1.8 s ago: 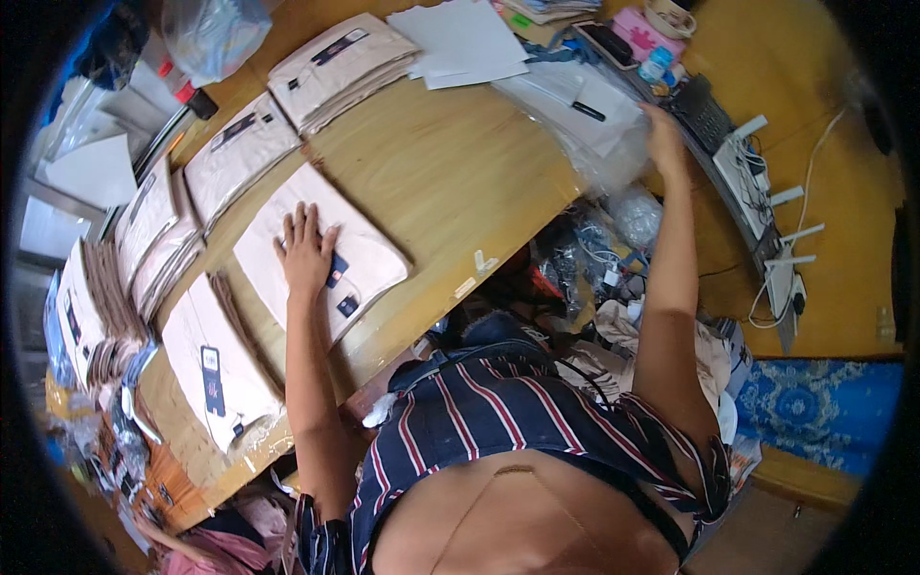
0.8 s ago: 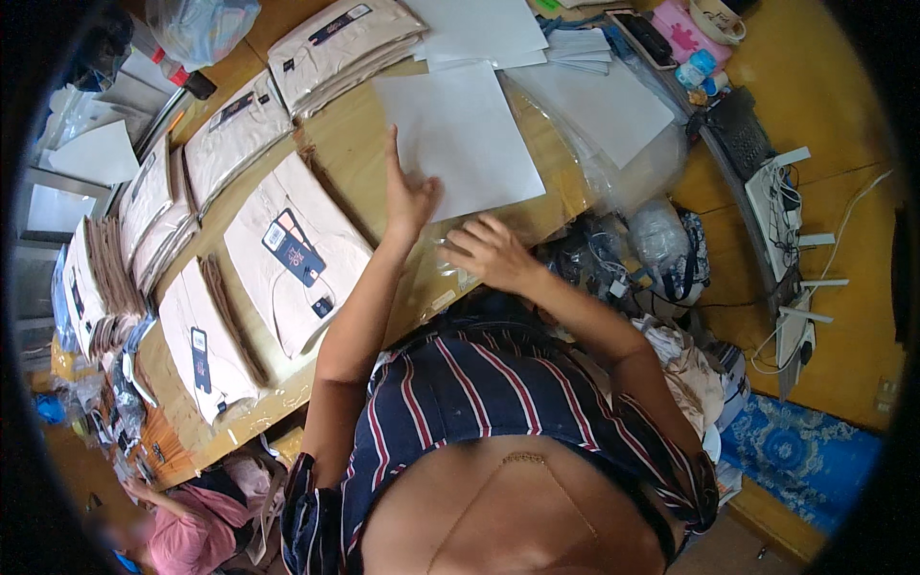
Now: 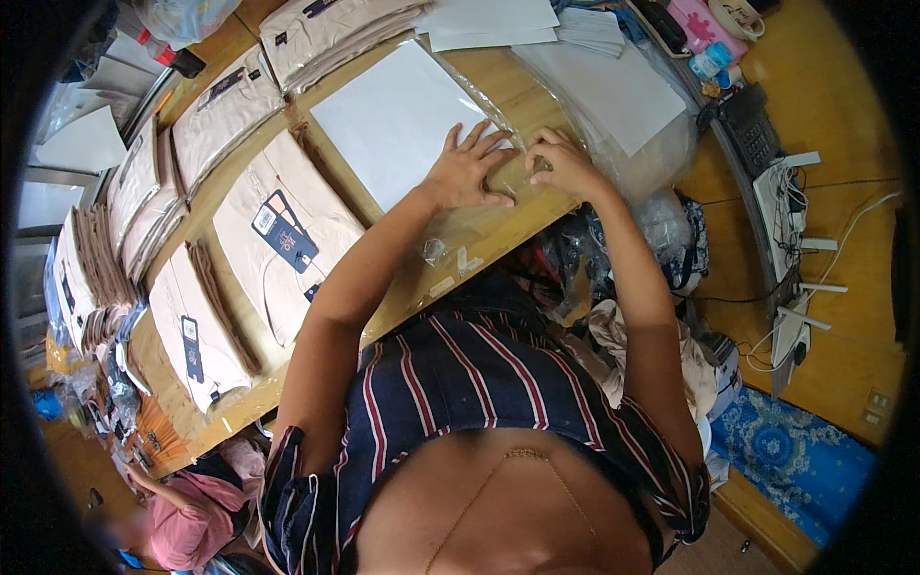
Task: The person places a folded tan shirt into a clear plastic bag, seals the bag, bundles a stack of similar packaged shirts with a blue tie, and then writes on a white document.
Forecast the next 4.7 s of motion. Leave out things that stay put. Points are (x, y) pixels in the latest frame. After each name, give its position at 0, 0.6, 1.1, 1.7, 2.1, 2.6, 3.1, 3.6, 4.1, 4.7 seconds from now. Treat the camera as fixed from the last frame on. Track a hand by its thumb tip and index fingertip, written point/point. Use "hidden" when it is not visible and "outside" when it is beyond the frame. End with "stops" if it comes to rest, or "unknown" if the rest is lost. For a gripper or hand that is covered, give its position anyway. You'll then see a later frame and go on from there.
clear plastic bag: (434, 155) (441, 161) (450, 179) (465, 181) (476, 193) (501, 210) (451, 178) (288, 273) (313, 287) (299, 235)
white paper sheet: (400, 122) (410, 122) (410, 124) (415, 123) (451, 179) (495, 208) (452, 187) (408, 178) (524, 95) (524, 95)
left hand: (510, 203)/(514, 153) (509, 176)/(523, 156) (475, 168)/(485, 141) (476, 176)/(484, 145) (520, 215)/(517, 190) (434, 147)/(415, 132) (310, 188)/(288, 178) (232, 352)/(226, 353) (283, 246)/(262, 234) (236, 181)/(234, 133)
right hand: (537, 181)/(532, 161) (545, 192)/(545, 186) (526, 212)/(518, 199) (544, 247)/(542, 245) (572, 247)/(576, 236) (562, 241)/(570, 234) (540, 210)/(558, 177) (493, 138)/(499, 130) (445, 209)/(457, 143) (429, 118)/(422, 117)

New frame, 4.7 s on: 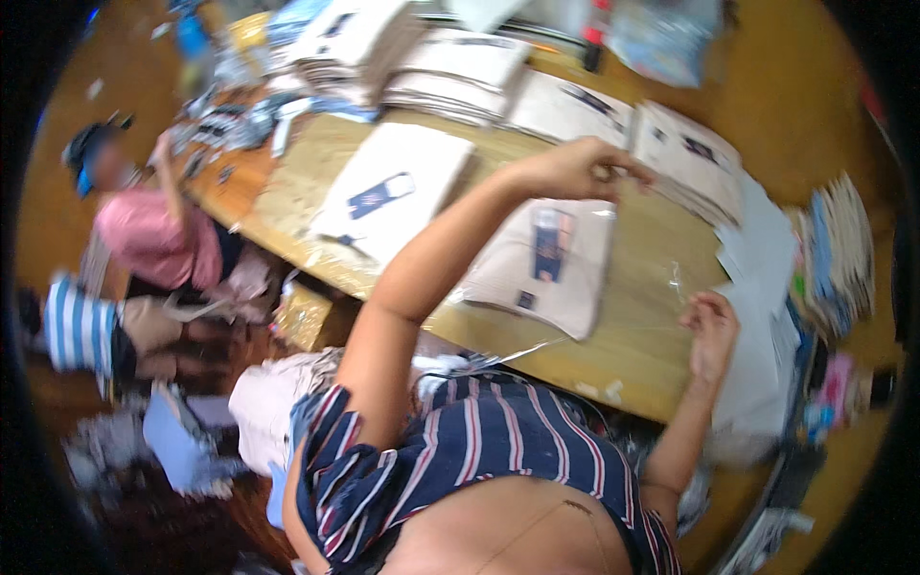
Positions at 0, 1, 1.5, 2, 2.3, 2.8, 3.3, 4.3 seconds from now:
folded tan shirt with navy and orange tags: (543, 262) (543, 262) (543, 262) (543, 262) (543, 262) (543, 262) (544, 291) (607, 331)
clear plastic bag: (582, 266) outside (560, 131) (570, 128) (560, 158) (555, 198) (536, 290) (599, 327)
left hand: (618, 201)/(651, 183) outside (502, 157)/(502, 152) (502, 167)/(500, 166) (492, 186)/(491, 183) (482, 226)/(483, 224) (445, 361)/(445, 361) (650, 271)/(639, 252)
right hand: (700, 302)/(698, 297) (766, 39)/(763, 29) (619, 195)/(616, 192) (616, 201)/(621, 194) (614, 218)/(617, 213) (611, 252)/(613, 246) (593, 380)/(596, 384) (633, 376)/(638, 359)

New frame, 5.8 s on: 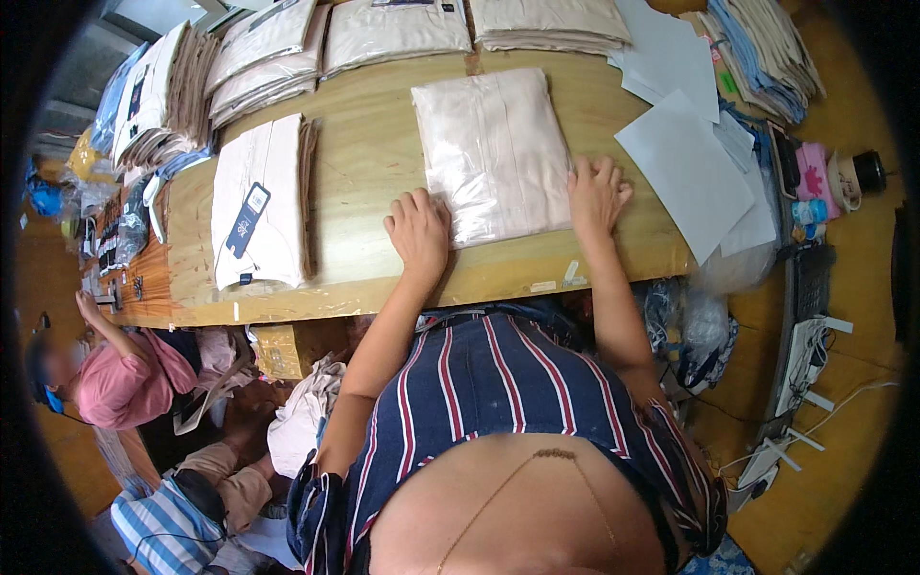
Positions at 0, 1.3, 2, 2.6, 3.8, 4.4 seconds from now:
folded tan shirt with navy and orange tags: (492, 155) (510, 225) (500, 191) (499, 220) outside outside
clear plastic bag: (492, 155) (507, 228) (499, 211) (497, 224) outside outside
folded tan shirt with navy tag: (259, 201) (259, 201) (259, 201) (259, 201) (271, 204) (280, 202)
left hand: (439, 208)/(431, 203) (454, 159)/(429, 132) (494, 187)/(477, 160) (498, 159)/(487, 123) (226, 247)/(213, 241) (244, 263)/(228, 267)
right hand: (574, 173)/(579, 164) (550, 142)/(566, 120) (505, 168)/(514, 140) (513, 158)/(517, 123) (635, 14)/(657, 21) (288, 114)/(296, 106)

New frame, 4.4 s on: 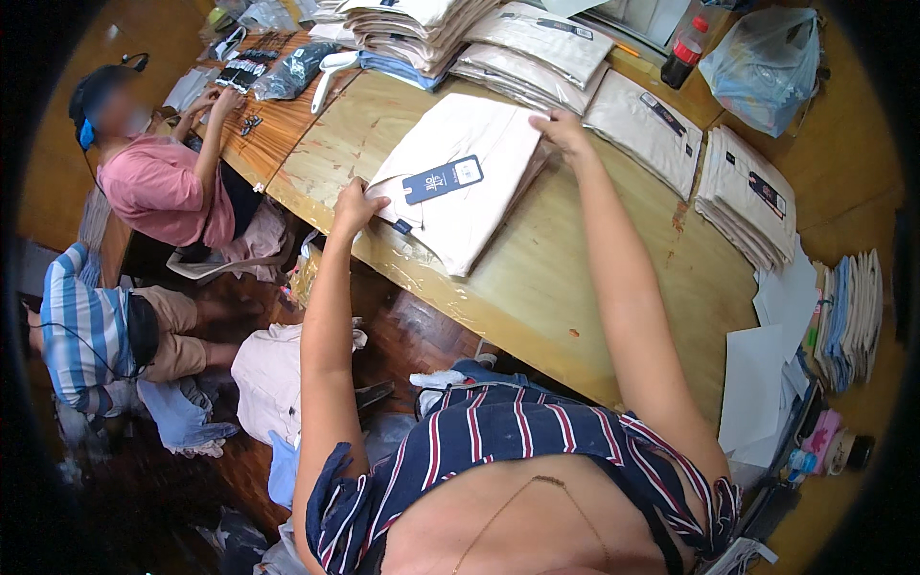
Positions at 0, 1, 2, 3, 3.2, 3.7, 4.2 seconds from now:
white paper sheet: (752, 388) (750, 386) (760, 416) (712, 323) stops
folded tan shirt with navy tag: (457, 180) (593, 264) (621, 281) (615, 275) stops
clear plastic bag: hidden (743, 461) (743, 441) (686, 370) (686, 368) (688, 377) (693, 370)
left hand: (386, 199)/(366, 189) (515, 309)/(519, 279) (620, 361)/(640, 334) (683, 386)/(699, 384) (673, 404)/(699, 390) (688, 400)/(700, 396) (680, 368)/(697, 358)
right hand: (530, 123)/(535, 121) (711, 377)/(726, 377) (729, 406)/(757, 402) (680, 418)/(699, 399) (687, 416)/(702, 401) (670, 446)/(672, 443) (672, 406)/(677, 401)

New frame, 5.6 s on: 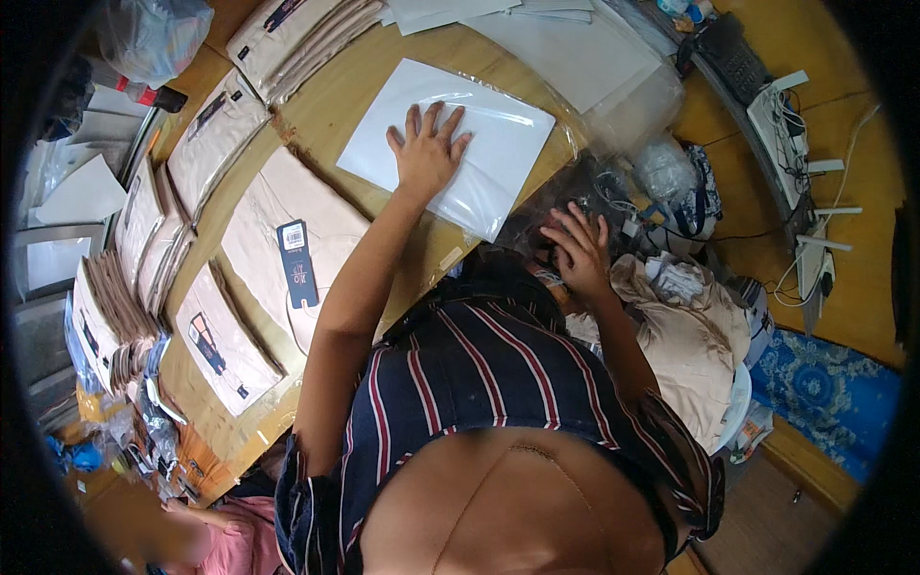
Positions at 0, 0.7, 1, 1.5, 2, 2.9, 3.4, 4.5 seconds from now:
white paper sheet: (448, 147) (474, 186) (496, 192) (516, 177) (370, 224) (526, 34) stops
clear plastic bag: (482, 170) (483, 195) (502, 196) (515, 181) (367, 227) (308, 282) (325, 258) (98, 268)
left hand: (467, 137)/(458, 110) (457, 156)/(440, 123) (423, 151)/(404, 134) (417, 140)/(403, 128) (277, 276)/(273, 278) (273, 345)/(245, 345) (248, 190)/(252, 181) (65, 312)/(44, 286)
right hand: (565, 246)/(547, 235) (568, 251)/(559, 238) (562, 248)/(561, 225) (610, 229)/(597, 219) (472, 162)/(464, 124) (378, 176)/(380, 138) (370, 155)/(349, 161) (196, 210)/(164, 205)

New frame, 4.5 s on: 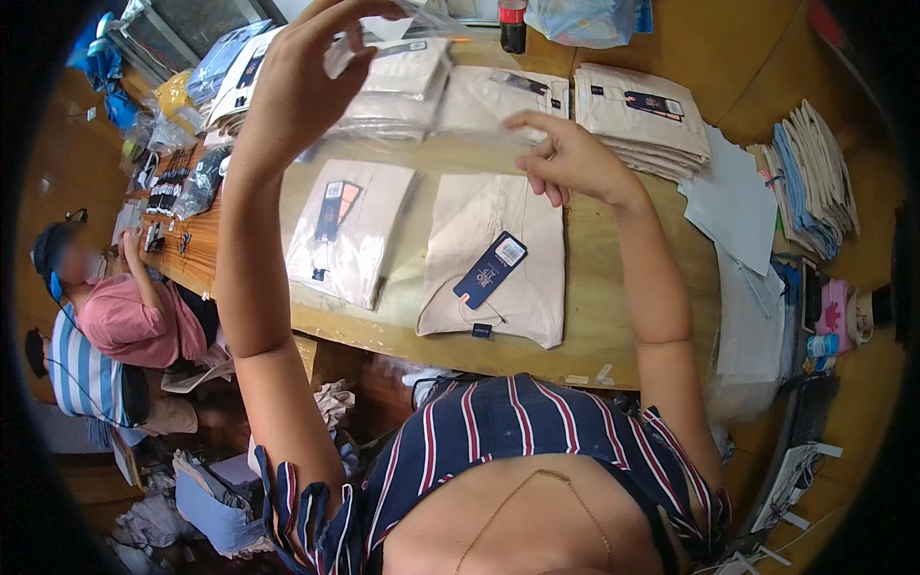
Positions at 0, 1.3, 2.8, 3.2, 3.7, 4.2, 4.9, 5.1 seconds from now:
folded tan shirt with navy tag: (494, 259) (494, 259) (511, 302) (495, 234) (555, 302) (552, 303) (566, 305) (601, 290)
clear plastic bag: (424, 79) (498, 109) (510, 284) (500, 250) (566, 306) (567, 308) (580, 308) (602, 291)
left hand: (356, 44)/(387, 2) (425, 139)/(418, 134) (435, 359)/(439, 358) (441, 334)/(440, 343) (566, 275)/(578, 248) (558, 275)/(570, 249) (641, 280)/(638, 255) (653, 215)/(639, 204)
right hand: (525, 170)/(500, 125) (564, 149)/(556, 146) (585, 368)/(588, 361) (588, 294)/(598, 291) (630, 362)/(624, 342) (616, 344)/(593, 325) (650, 358)/(662, 327) (640, 366)/(673, 306)

